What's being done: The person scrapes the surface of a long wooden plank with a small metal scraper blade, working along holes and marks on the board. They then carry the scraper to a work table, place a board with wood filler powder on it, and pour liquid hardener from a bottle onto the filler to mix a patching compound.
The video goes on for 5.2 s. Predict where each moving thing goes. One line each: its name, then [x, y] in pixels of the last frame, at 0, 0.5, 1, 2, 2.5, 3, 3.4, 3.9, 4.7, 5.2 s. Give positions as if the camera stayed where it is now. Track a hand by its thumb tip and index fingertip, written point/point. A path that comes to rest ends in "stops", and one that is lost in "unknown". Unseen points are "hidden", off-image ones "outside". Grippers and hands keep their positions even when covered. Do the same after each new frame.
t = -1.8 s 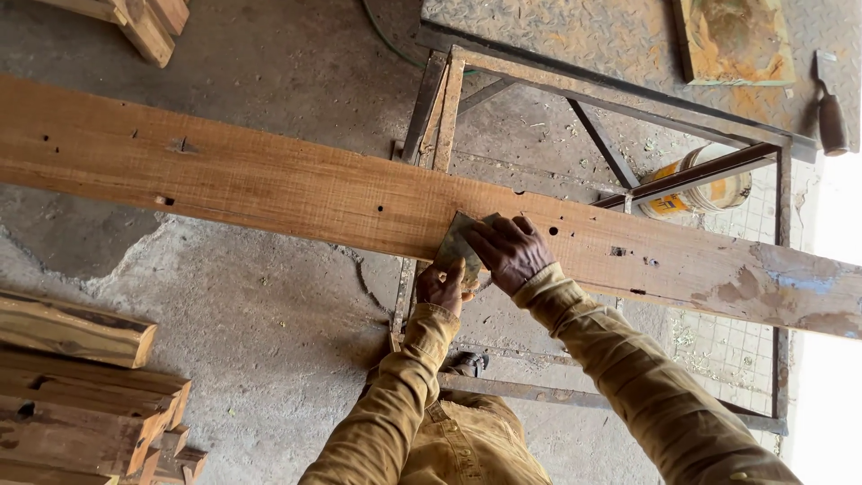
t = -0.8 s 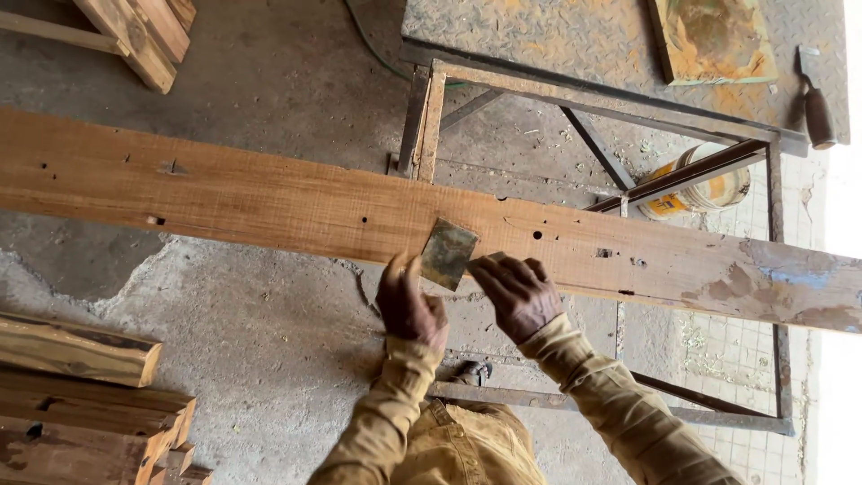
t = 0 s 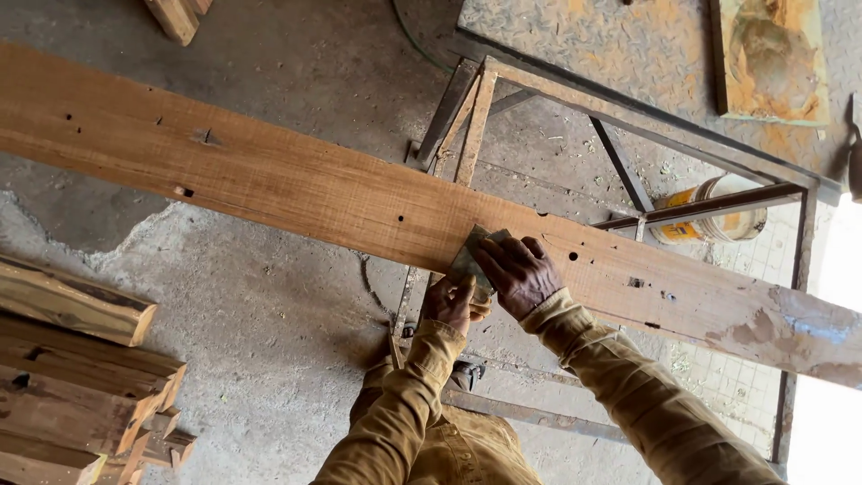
shiny metal scraper blade: [470, 260] [474, 259] [452, 256] [421, 211] [420, 212] [397, 264] [346, 382] [120, 326] [31, 141] outside
dark metal scraper blade: [496, 241] [495, 215] [544, 203] [555, 241] [560, 250] [563, 377] [391, 477] [333, 407] [75, 136] outside
left hand: [472, 278]/[475, 277] [469, 275]/[471, 276] [448, 275]/[452, 281] [421, 235]/[414, 238] [426, 235]/[415, 243] [394, 290]/[399, 294] [317, 425]/[338, 397] [104, 371]/[135, 353] [28, 181]/[57, 181] outside
right hand: [491, 268]/[477, 246] [507, 216]/[488, 204] [553, 193]/[553, 194] [558, 235]/[559, 238] [571, 274]/[556, 244] [567, 412]/[570, 392] outside/[398, 472] [335, 422]/[342, 400] [81, 123]/[90, 122] [1, 20]/[24, 42]

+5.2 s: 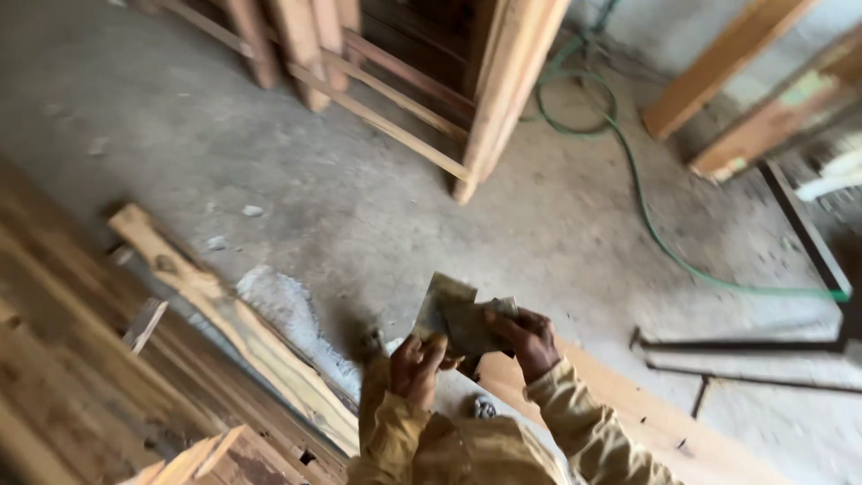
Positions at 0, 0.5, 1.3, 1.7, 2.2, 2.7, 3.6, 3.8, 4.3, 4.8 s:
shiny metal scraper blade: [443, 304] [435, 278] [526, 164] [533, 122] [568, 163] [702, 171] [795, 205] [820, 200] [845, 182] outside
dark metal scraper blade: [478, 326] [452, 307] [527, 183] [524, 138] [551, 169] [688, 178] [776, 199] [801, 195] [828, 181] [861, 113]
left hand: [443, 342]/[443, 346] [421, 302]/[426, 308] [402, 185]/[403, 191] [472, 96]/[473, 105] [574, 94]/[572, 103] [746, 65]/[752, 70] outside outside outside outside
right hand: [495, 319]/[492, 328] [467, 296]/[457, 297] [536, 177]/[530, 185] [534, 132]/[532, 139] [560, 167]/[557, 177] [701, 176]/[693, 187] [792, 199]/[773, 211] [818, 194]/[797, 205] [847, 179]/[823, 192] outside

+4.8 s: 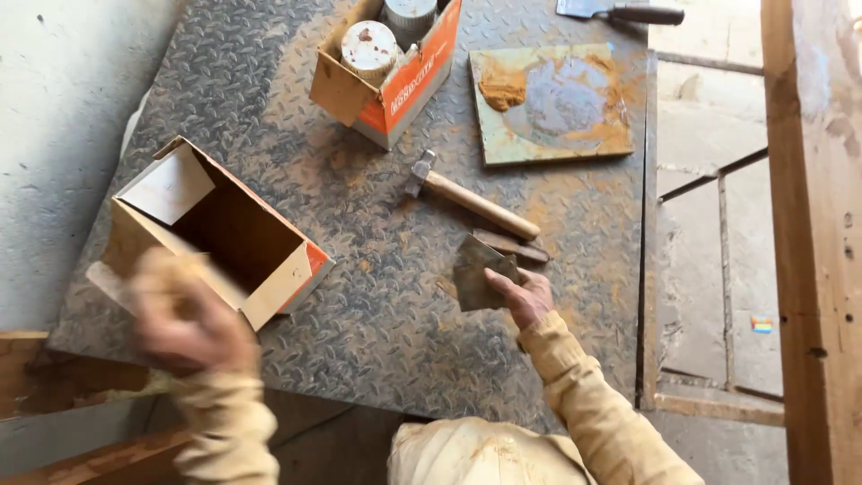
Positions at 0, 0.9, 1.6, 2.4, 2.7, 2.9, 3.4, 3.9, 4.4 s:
shiny metal scraper blade: [474, 260] [616, 323] [574, 206] [620, 146] [612, 180] [621, 239] [606, 379] [632, 456] [573, 451]
dark metal scraper blade: [485, 284] [622, 347] [578, 227] [631, 163] [622, 201] [626, 258] [614, 404] outside [589, 484]
wooden-handled hammer: [471, 202] [452, 226] [387, 220] stops
green square mixing board with filler: [551, 104] [551, 104] [551, 104] [551, 120] [550, 149] [546, 201] [512, 310] [538, 337] [535, 320]
left hand: [180, 263]/[181, 254] [508, 316]/[508, 299] [445, 278]/[440, 251] [514, 195]/[492, 178] [507, 204]/[487, 194] [483, 259]/[466, 245] [424, 366]/[413, 350] [478, 443]/[472, 423] [537, 456]/[543, 453]
right hand: [491, 273]/[488, 271] [635, 343]/[630, 349] [587, 221]/[593, 235] [637, 159]/[636, 167] [633, 193]/[649, 206] [638, 255]/[628, 258] [626, 401]/[613, 401] [665, 481]/[649, 466] [603, 472]/[588, 461]

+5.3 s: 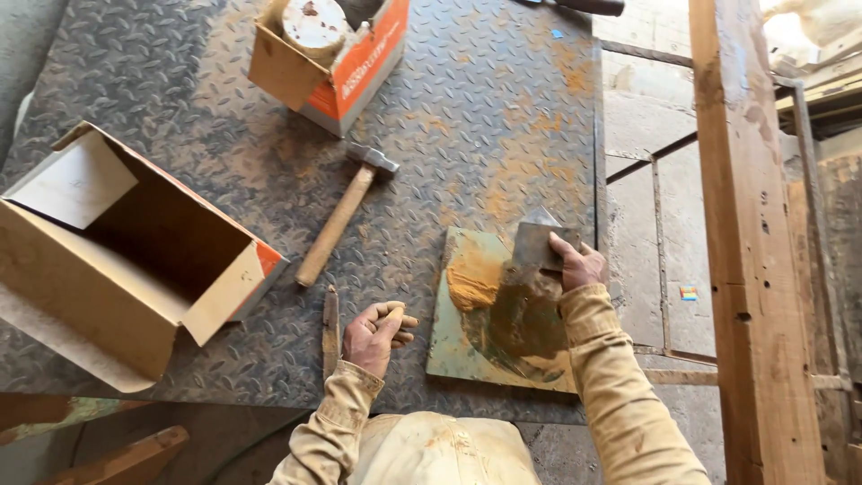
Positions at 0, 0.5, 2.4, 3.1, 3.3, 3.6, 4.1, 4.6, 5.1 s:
shiny metal scraper blade: [537, 226] [465, 188] [456, 181] stops
dark metal scraper blade: [545, 247] [488, 203] [478, 201] stops
white plastic bottle with orange label: hidden hidden hidden [302, 222] [325, 247] [334, 255] [329, 262] stops
round white bottle lid: hidden hidden hidden [273, 189] [303, 223] [314, 240] [324, 252] stops
left hand: [397, 312]/[404, 307] [356, 248]/[362, 247] unknown
right hand: [556, 235]/[557, 238] [496, 201]/[498, 202] [540, 337]/[538, 327] [465, 304]/[471, 287] [473, 304]/[475, 290] [475, 293]/[480, 278] [483, 288]/[490, 273] [479, 289]/[490, 277] [476, 290]/[489, 282]

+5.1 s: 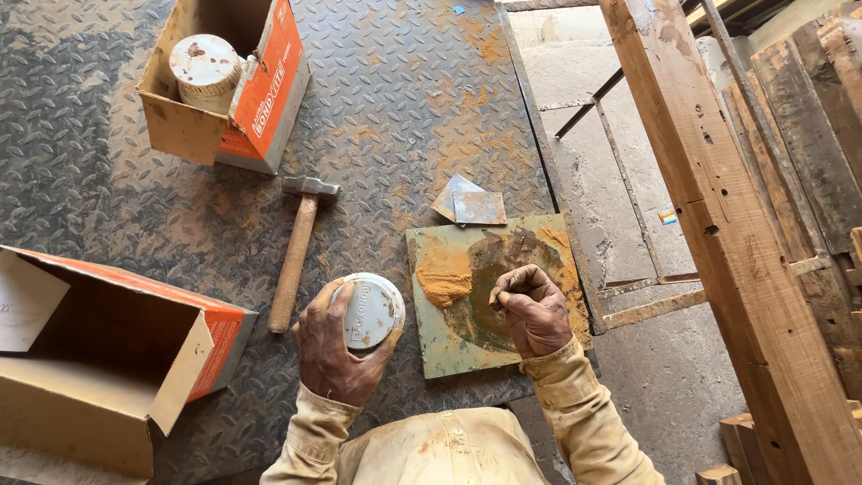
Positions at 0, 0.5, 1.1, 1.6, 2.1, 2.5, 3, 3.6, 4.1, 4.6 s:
white plastic bottle with orange label: [370, 319] [369, 320] [368, 321] [365, 321] [359, 320] [343, 328] [374, 345] [399, 333] [314, 342] [319, 342]
round white bottle lid: [365, 311] [364, 311] [363, 313] [359, 314] [361, 307] [325, 328] [363, 324] [426, 169] [394, 273] [356, 250]
left hand: [393, 339]/[349, 285] [394, 337]/[349, 285] [395, 337]/[348, 287] [397, 333]/[341, 289] [399, 347]/[313, 308] [390, 328]/[342, 294] [420, 369]/[353, 307] [420, 401]/[387, 289] [360, 366]/[283, 315] [365, 357]/[302, 307]
right hand: [506, 294]/[516, 282] [504, 297]/[514, 285] [501, 301]/[512, 288] [487, 305]/[477, 301] [384, 302]/[383, 261] [326, 354]/[320, 288] [350, 334]/[352, 277] [474, 126]/[409, 108] [412, 224]/[381, 248] [382, 235]/[387, 225]

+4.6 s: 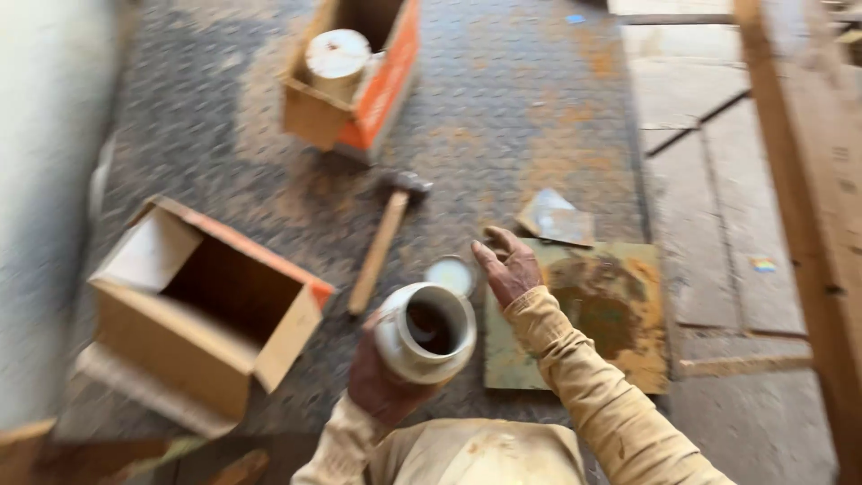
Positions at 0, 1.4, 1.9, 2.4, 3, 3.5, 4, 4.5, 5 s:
dark metal scraper blade: [567, 226] [618, 319] [633, 344] [630, 349] [627, 349] [629, 351] [627, 350] [633, 351] [678, 315]
white plastic bottle with orange label: [420, 335] [565, 246] [785, 134] outside outside outside outside [786, 130] [620, 209]
left hand: [459, 359]/[412, 298] [563, 301]/[594, 200] [723, 184]/outside [830, 127]/outside outside [831, 120]/outside [813, 123]/outside [735, 169]/outside [609, 267]/[643, 164]
right hand: [482, 241]/[486, 232] [628, 327]/[634, 325] [623, 348]/[633, 351] [619, 358]/[629, 357] [615, 360]/[626, 355] [619, 360]/[629, 356] [616, 361]/[629, 355] [619, 354]/[631, 341] [680, 337]/[683, 322]

